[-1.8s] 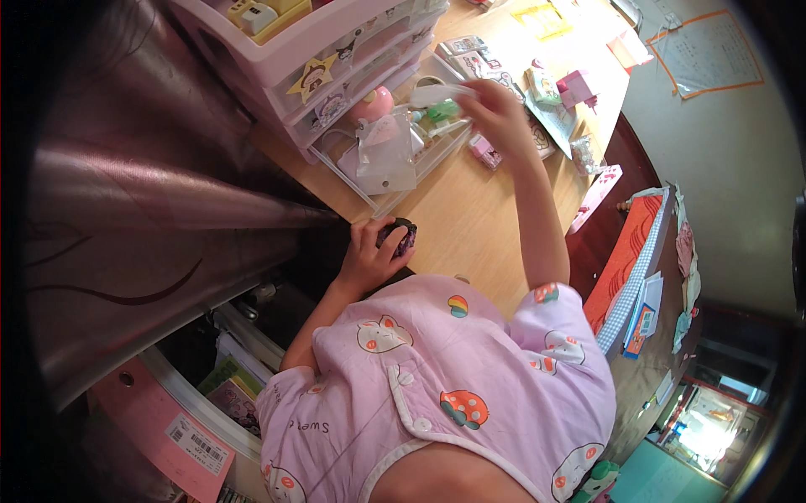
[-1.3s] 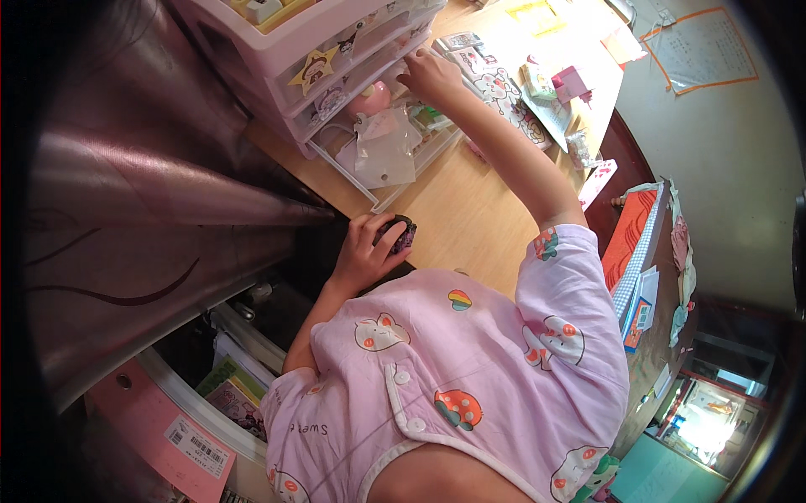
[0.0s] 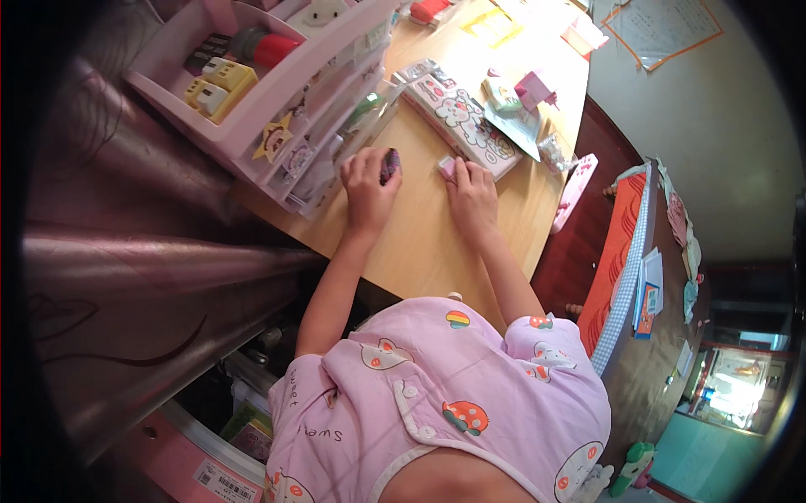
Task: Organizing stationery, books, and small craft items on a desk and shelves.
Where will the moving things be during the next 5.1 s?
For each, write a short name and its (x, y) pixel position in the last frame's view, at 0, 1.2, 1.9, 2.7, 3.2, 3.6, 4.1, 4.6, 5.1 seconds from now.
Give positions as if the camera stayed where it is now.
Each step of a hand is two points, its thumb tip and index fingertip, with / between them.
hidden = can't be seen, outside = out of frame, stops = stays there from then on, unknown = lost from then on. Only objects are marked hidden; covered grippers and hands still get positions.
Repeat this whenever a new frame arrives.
black and purple toy: (389, 165) (286, 271) (353, 242) outside stops
small pink eraser box: (448, 167) (175, 79) (175, 79) (175, 79) (175, 79) (175, 79) hidden hidden hidden
cartoon rabbit pencil case: (461, 122) (461, 122) (461, 122) (461, 122) (461, 122) (461, 122) (461, 122) (508, 154) (476, 243)
left hand: (395, 169)/(386, 150) (291, 282)/(265, 250) (336, 234)/(325, 209) (307, 271)/(283, 257) (300, 291)/(290, 279) (421, 291)/(416, 278) (447, 256)/(432, 235) (484, 184)/(461, 141) (426, 328)/(413, 279)
right hand: (453, 183)/(462, 158) (175, 29)/(198, 5) (368, 258)/(352, 219) outside (452, 242)/(463, 213) (458, 270)/(466, 243) (477, 296)/(478, 268) (580, 293)/(580, 279) (582, 266)/(578, 255)

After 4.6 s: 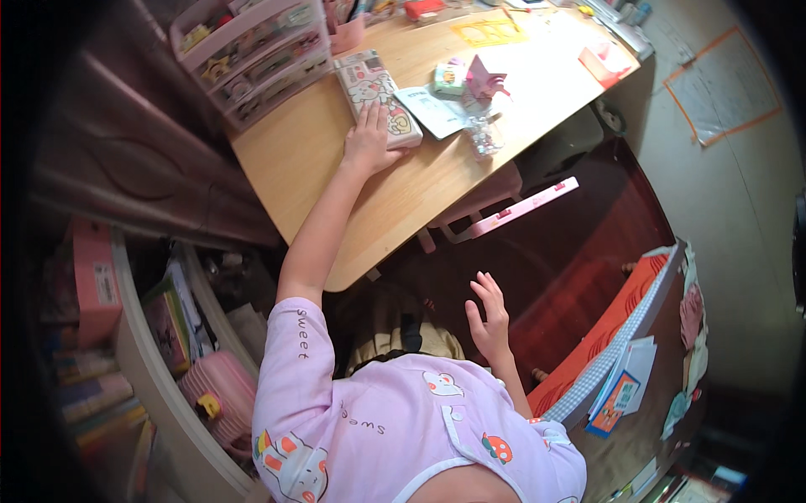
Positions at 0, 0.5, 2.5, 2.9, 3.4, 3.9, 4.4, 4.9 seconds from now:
cartoon rabbit pencil case: (377, 101) (330, 179) (305, 105) stops
maroon certificate booklet: (435, 111) (435, 111) (387, 139) (414, 120) (408, 146) (407, 138) (406, 146) outside
left hand: (401, 153)/(381, 106) (287, 253)/(287, 200) (380, 193)/(354, 179) (376, 145)/(380, 155) (431, 165)/(423, 142) (426, 174)/(380, 144) (400, 165)/(396, 155) (210, 6)/(204, 3)
right hand: (469, 304)/(474, 285) (489, 276)/(486, 259) (479, 148)/(498, 118) (438, 177)/(443, 133) (456, 227)/(454, 215) (432, 206)/(430, 154) (434, 207)/(429, 155) (437, 199)/(428, 157)

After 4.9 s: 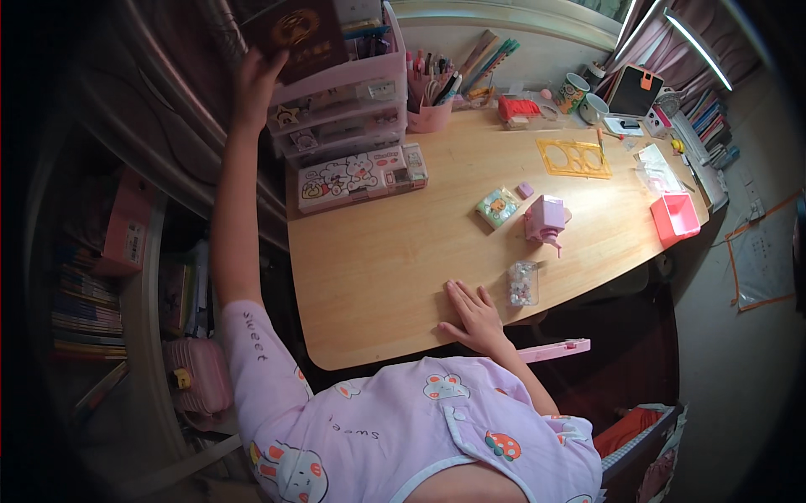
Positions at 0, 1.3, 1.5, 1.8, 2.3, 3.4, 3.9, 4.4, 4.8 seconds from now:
maroon certificate booklet: (296, 34) (355, 17) (351, 15) (338, 9) (346, 21) (332, 11) (325, 14) outside (352, 4)
left hand: (285, 52)/(282, 42) (329, 25)/(326, 6) (330, 22)/(325, 7) (324, 19)/(320, 11) (329, 39)/(321, 27) (317, 24)/(313, 17) (313, 28)/(304, 28) outside/(304, 3) (335, 22)/(325, 15)

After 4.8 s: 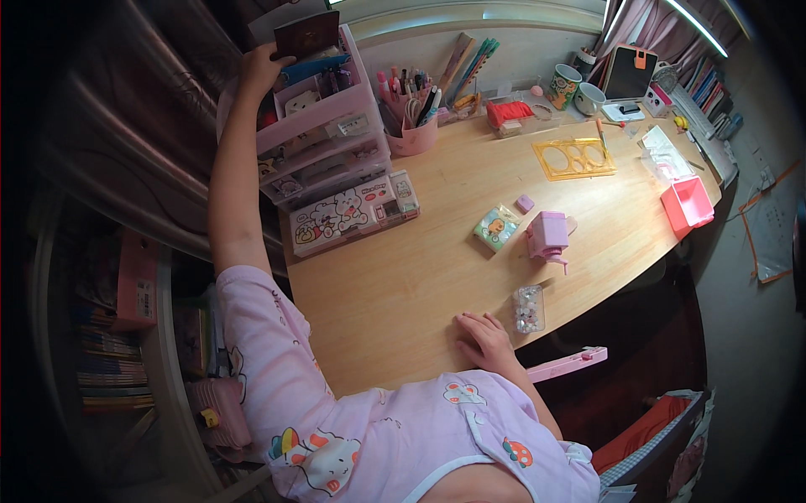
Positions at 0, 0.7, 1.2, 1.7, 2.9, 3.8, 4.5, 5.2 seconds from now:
clear box of colorful beads: (529, 308) (529, 308) (526, 307) (510, 313) (499, 323) (624, 358) (630, 203) (616, 193)
left hand: (296, 56)/(284, 50) (243, 58)/(228, 61) (453, 320)/(448, 320) (428, 335)/(423, 335) (420, 347)/(416, 345) (522, 412)/(500, 411) (590, 367)/(587, 377) (619, 350)/(615, 359)
right hand: (462, 344)/(462, 318) (464, 341)/(463, 320) (517, 325)/(545, 308) (505, 335)/(524, 316) (495, 347)/(515, 328) (621, 377)/(635, 358) (637, 218)/(638, 199) (629, 186)/(621, 155)

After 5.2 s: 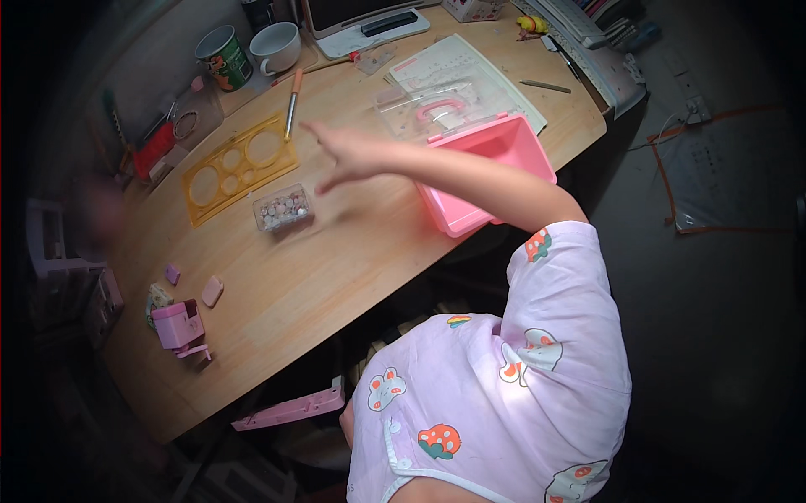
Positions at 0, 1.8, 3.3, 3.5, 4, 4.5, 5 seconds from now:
clear box of colorful beads: (283, 210) (283, 215) (280, 226) (279, 224) (278, 221) (268, 227) (278, 243)
clear box of translucent beads: (374, 60) (287, 186) (264, 219) (269, 212) (274, 207) (266, 214) (275, 217)
left hand: (360, 398)/(359, 405) (295, 232)/(267, 209) (292, 237)/(265, 208) (292, 238)/(266, 207) (288, 233)/(261, 205) (290, 232)/(263, 204) (259, 230)/(225, 198)
right hand: (316, 185)/(304, 130) (322, 182)/(297, 158) (310, 203)/(289, 218) (307, 206)/(295, 222) (314, 212)/(307, 217) (282, 233)/(268, 196) (293, 235)/(276, 205)

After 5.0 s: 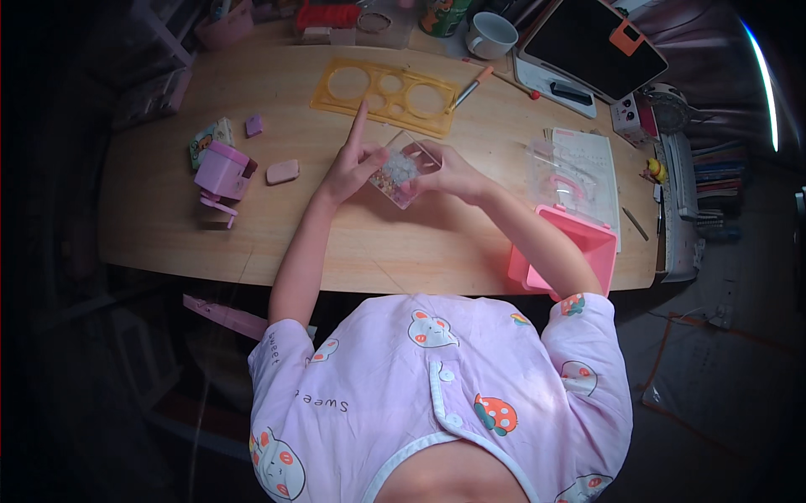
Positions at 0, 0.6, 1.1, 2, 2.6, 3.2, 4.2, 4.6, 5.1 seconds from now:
clear box of colorful beads: (394, 185) (413, 163) (418, 81) (413, 15) (401, 7) (398, 4) outside outside outside
clear box of translucent beads: (408, 163) (437, 140) (436, 61) (428, 6) outside outside outside outside outside
left hand: (389, 161)/(371, 111) (311, 133)/(333, 108) (332, 124)/(360, 111) (335, 7)/outside (342, 21)/(348, 13) (346, 9)/(358, 5) outside outside (322, 2)/outside
right hand: (411, 189)/(406, 153) (427, 167)/(420, 146) (420, 95)/(452, 57) (416, 14)/(440, 6) (401, 6)/outside (397, 5)/outside outside outside (348, 2)/outside

